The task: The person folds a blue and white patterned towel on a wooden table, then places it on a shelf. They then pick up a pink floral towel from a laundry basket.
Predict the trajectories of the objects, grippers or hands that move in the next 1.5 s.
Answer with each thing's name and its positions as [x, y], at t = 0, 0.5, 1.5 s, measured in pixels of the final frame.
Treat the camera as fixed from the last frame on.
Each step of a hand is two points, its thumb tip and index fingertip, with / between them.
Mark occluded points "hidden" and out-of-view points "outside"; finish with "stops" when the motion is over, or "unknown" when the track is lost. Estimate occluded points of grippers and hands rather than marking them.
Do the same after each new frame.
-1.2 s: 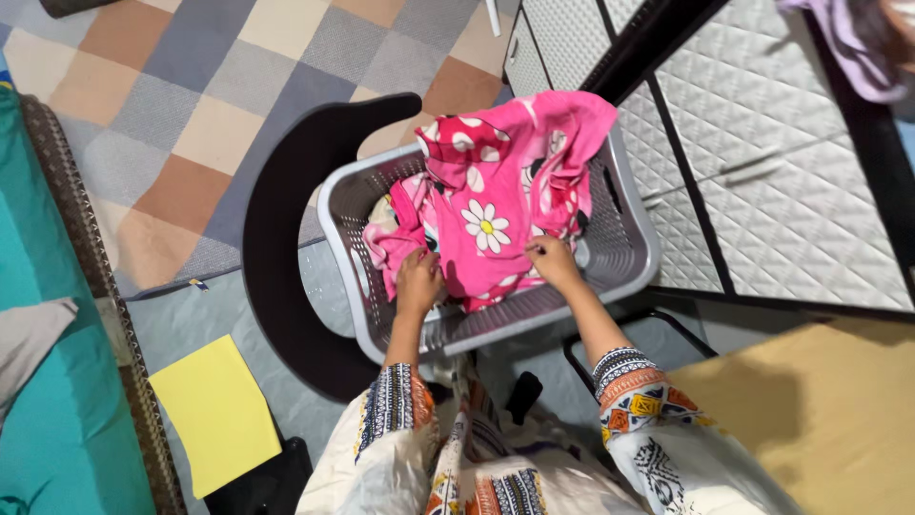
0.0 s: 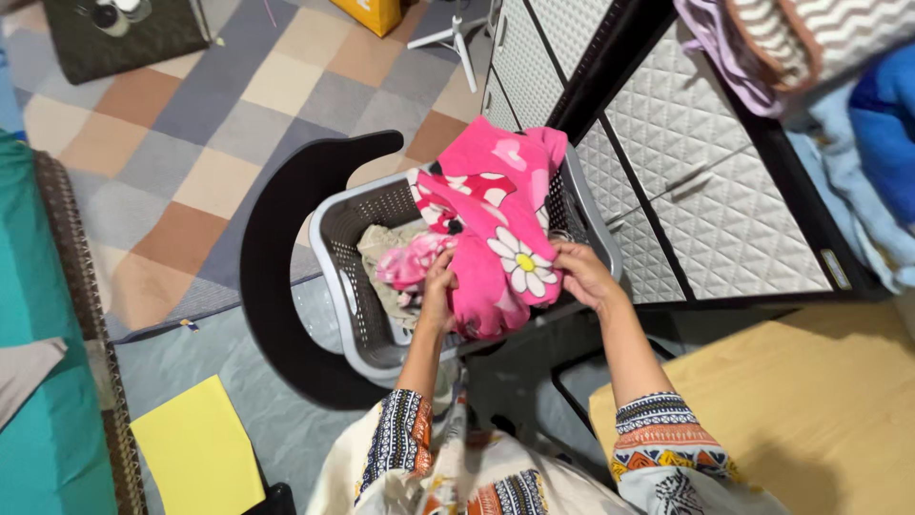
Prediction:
pink floral towel: [486, 229] [529, 370] [581, 429]
left hand: [457, 274]/[464, 246] [508, 390]/[538, 359] [598, 503]/[597, 454]
right hand: [553, 260]/[543, 254] [619, 392]/[613, 331] [657, 454]/[658, 412]

